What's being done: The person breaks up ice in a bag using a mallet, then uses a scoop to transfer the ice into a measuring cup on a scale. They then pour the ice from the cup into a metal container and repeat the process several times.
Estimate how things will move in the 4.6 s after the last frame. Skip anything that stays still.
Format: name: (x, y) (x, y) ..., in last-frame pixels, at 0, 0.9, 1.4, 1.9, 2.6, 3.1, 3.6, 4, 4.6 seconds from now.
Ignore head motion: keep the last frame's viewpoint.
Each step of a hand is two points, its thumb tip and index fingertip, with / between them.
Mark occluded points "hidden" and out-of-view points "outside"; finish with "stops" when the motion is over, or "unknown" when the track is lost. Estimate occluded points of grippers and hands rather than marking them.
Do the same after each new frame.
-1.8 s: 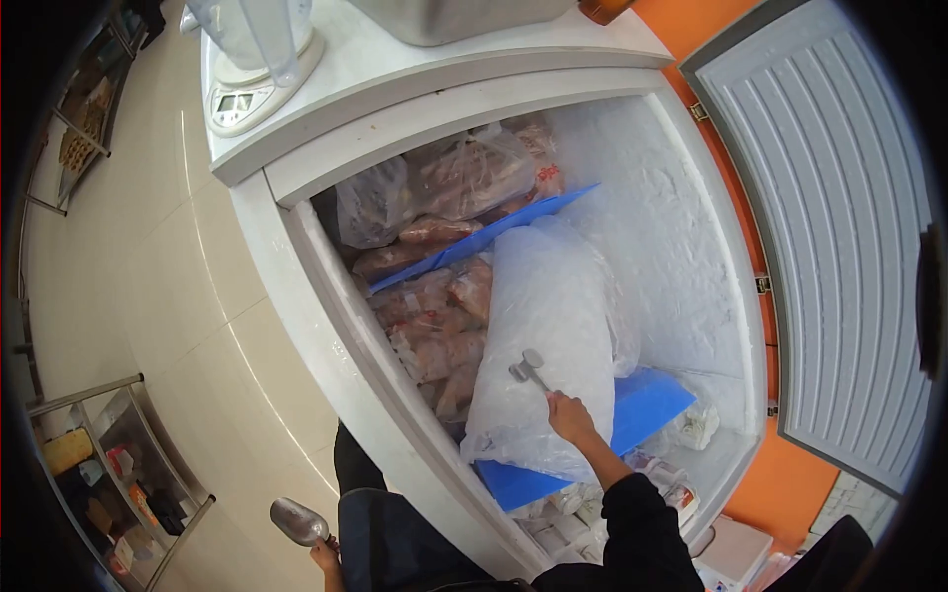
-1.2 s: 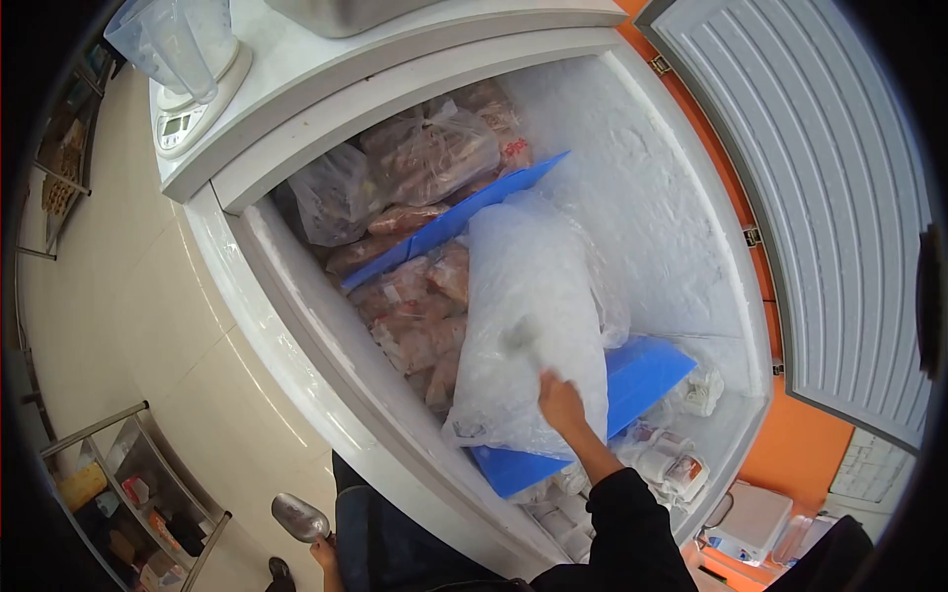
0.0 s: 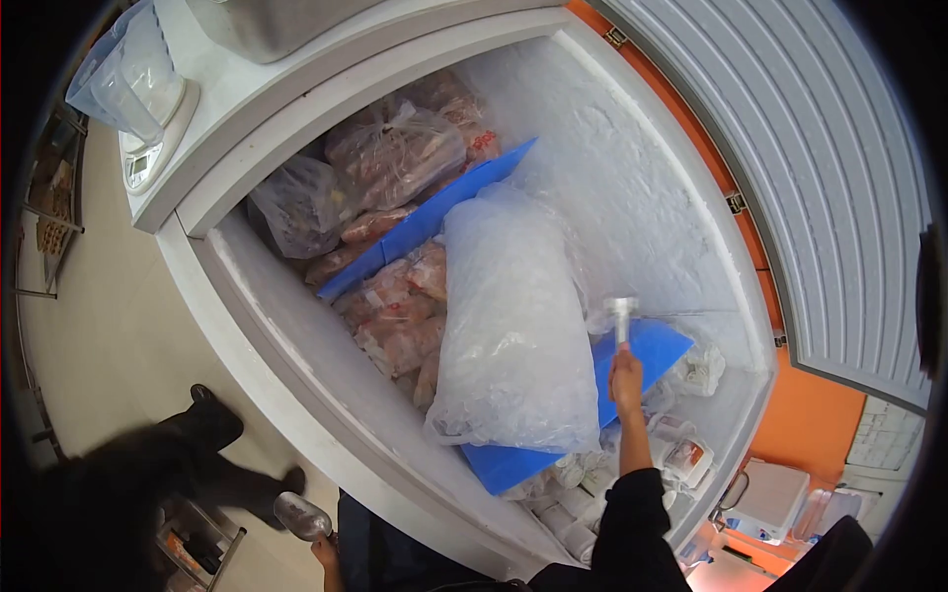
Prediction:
metal meat mallet: (622, 317) (625, 384) (568, 430) (494, 377) (198, 120) (218, 57) (218, 43) hidden hidden
metal ice scoop: (302, 517) (303, 512) (281, 525) hidden hidden hidden hidden hidden (156, 513)
left hand: (315, 528)/(331, 534) (316, 524)/(330, 535) (292, 538)/(307, 543) unknown
right hand: (609, 357)/(600, 378) (616, 417)/(607, 437) (569, 445)/(558, 460) unknown

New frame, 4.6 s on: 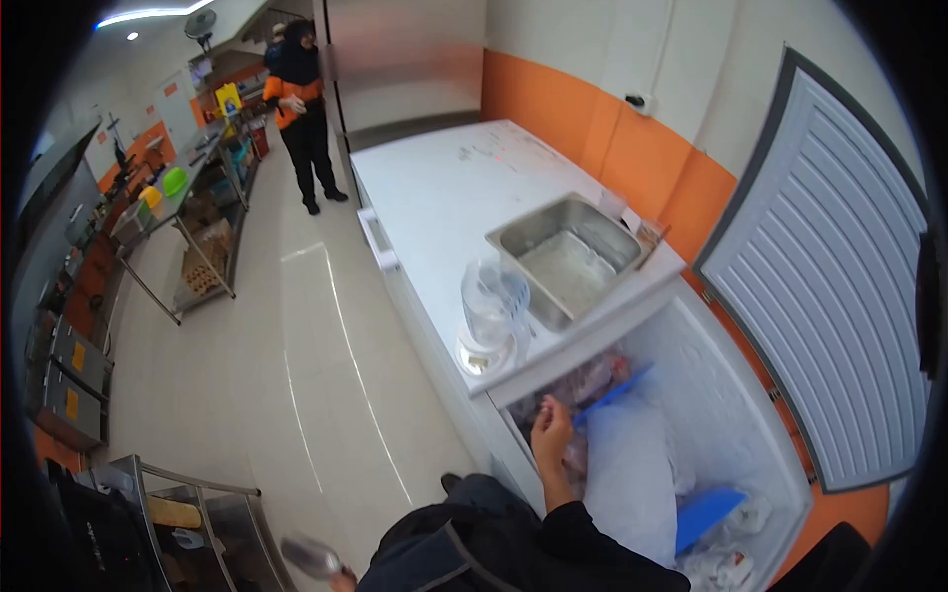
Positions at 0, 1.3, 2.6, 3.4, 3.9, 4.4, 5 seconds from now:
metal ice scoop: (311, 558) (637, 508) (607, 538) (623, 545) (648, 539) (624, 399) (540, 292)
left hand: (328, 556)/(339, 557) (593, 513)/(586, 509) (602, 506)/(588, 522) (600, 516)/(581, 517) (629, 498)/(611, 496) (425, 534)/(423, 527) (364, 584)/(366, 582)
right hand: (546, 409)/(547, 398) (649, 509)/(658, 505) (623, 541)/(624, 539) (640, 553)/(645, 537) (667, 547)/(671, 530) (655, 421)/(651, 387) (576, 294)/(564, 268)

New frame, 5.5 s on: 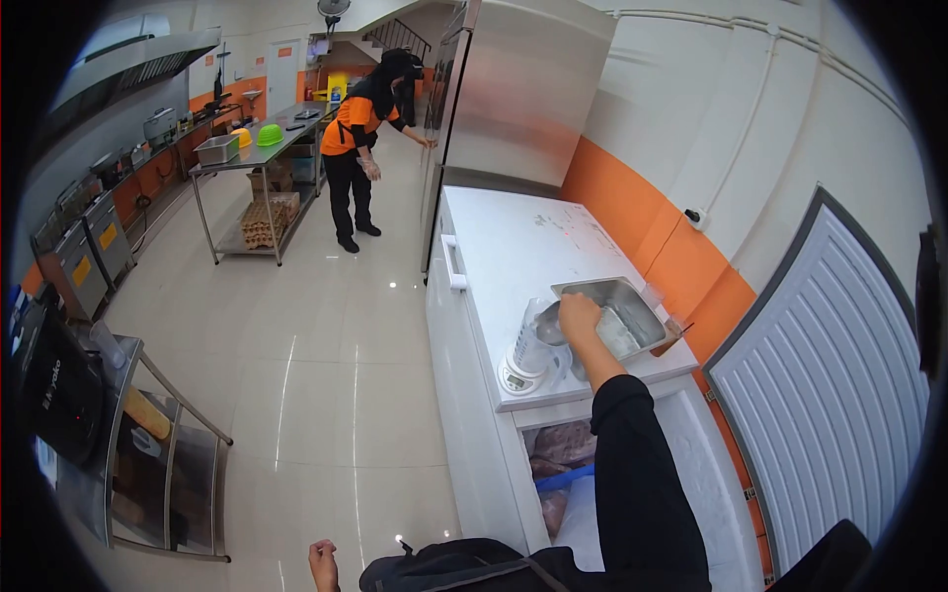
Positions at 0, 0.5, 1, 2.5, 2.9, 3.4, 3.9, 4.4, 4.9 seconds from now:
metal ice scoop: (551, 324) (641, 410) (610, 578) (555, 579) (559, 577) outside (635, 490) (585, 346) (574, 321)
left hand: (325, 542)/(326, 542) (366, 523)/(364, 521) (592, 537)/(592, 531) (546, 547)/(534, 555) (553, 547)/(541, 549) (627, 510)/(627, 507) (425, 536)/(421, 527) (337, 561)/(328, 554) (346, 561)/(338, 556)
right hand: (570, 307)/(570, 303) (665, 428)/(661, 428) (619, 583)/(626, 580) (554, 582)/(550, 584) (553, 585)/(551, 583) outside (650, 514)/(650, 518) (609, 365)/(616, 365) (599, 307)/(600, 310)

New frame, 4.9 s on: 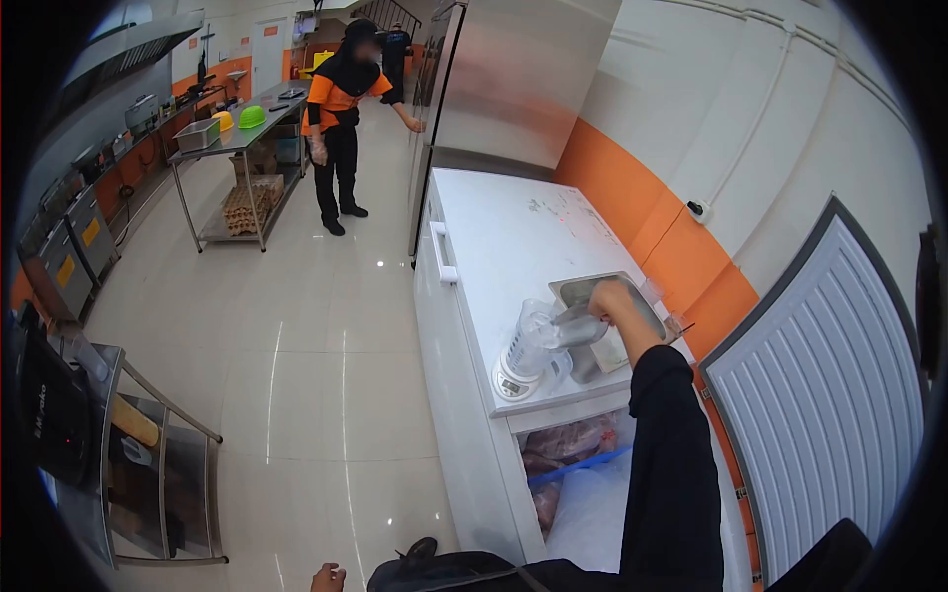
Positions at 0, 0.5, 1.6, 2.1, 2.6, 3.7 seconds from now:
metal ice scoop: (575, 327) (640, 439) (582, 586) (567, 588) (555, 583) (544, 569)
left hand: (343, 570)/(335, 564) (360, 551)/(350, 543) (552, 546)/(544, 548) (548, 546)/(542, 548) (548, 552)/(544, 553) (569, 535)/(571, 531)
right hand: (603, 314)/(603, 316) (659, 456)/(654, 474) (592, 591)/outside (576, 591)/outside outside (538, 569)/(535, 570)

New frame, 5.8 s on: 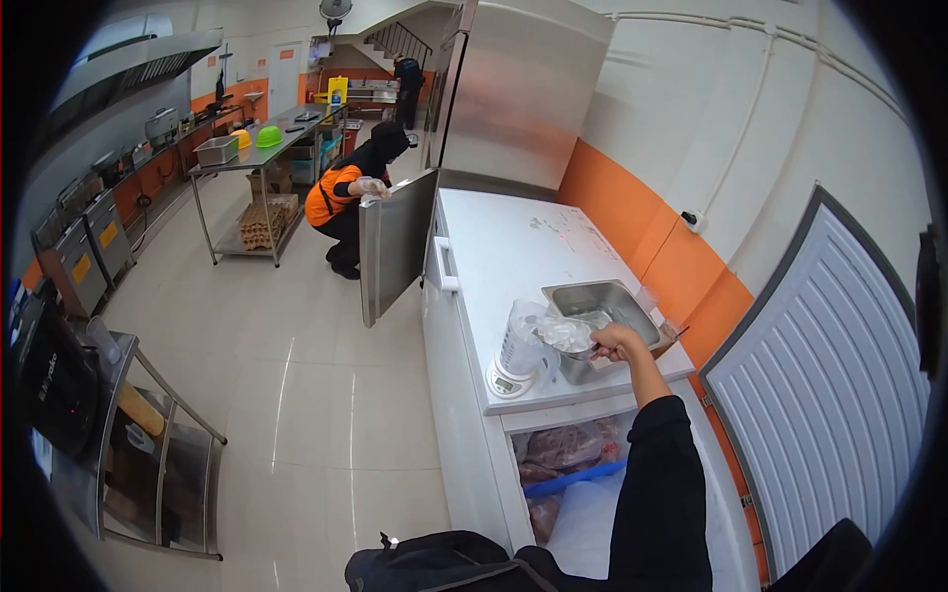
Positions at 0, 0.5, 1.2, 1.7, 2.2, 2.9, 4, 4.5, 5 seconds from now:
metal ice scoop: hidden (581, 337) (582, 322) (591, 358) outside (566, 582) (537, 573) (593, 581) (589, 371)

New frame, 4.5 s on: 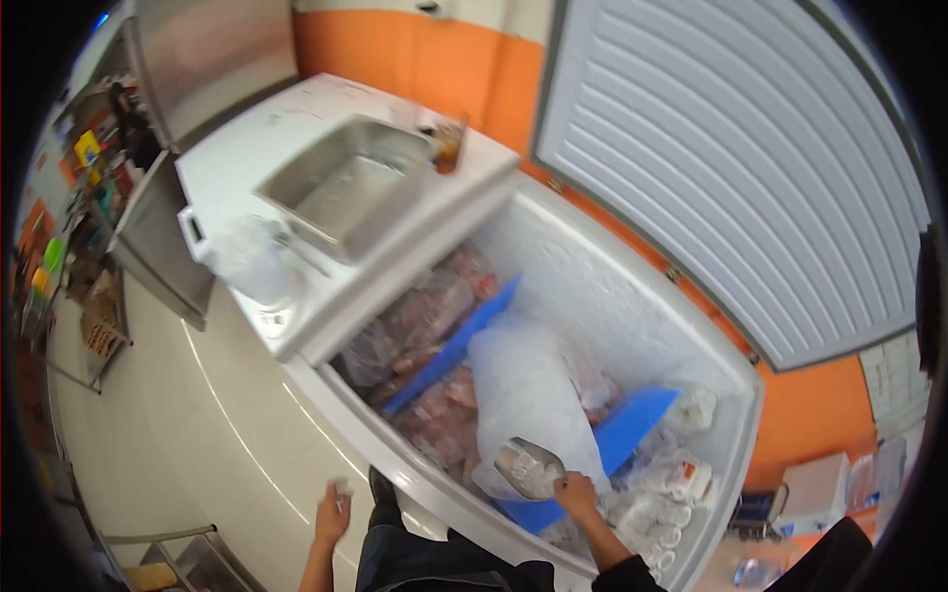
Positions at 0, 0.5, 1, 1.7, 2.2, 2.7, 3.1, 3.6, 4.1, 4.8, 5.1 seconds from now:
metal ice scoop: (530, 468) (296, 262) (271, 220) (267, 206) (291, 212) (280, 204) (240, 221) (211, 207) (485, 368) (336, 412) (172, 407)
left hand: (348, 504)/(345, 493) (277, 542)/(282, 539) (294, 541)/(303, 539) (298, 534)/(302, 531) (299, 537)/(308, 536) (299, 534)/(308, 533) (295, 532)/(304, 530) (292, 538)/(299, 538) (266, 514)/(273, 513) (345, 459)/(360, 465) (193, 426)/(211, 428)
right hand: (557, 479)/(562, 484) (336, 262)/(357, 277) (297, 202)/(314, 193) (296, 186)/(306, 179) (323, 205)/(328, 206) (314, 180)/(331, 175) (256, 174)/(262, 169) (235, 193)/(240, 178) (507, 402)/(500, 414) (358, 453)/(371, 446) (273, 295)/(290, 278)

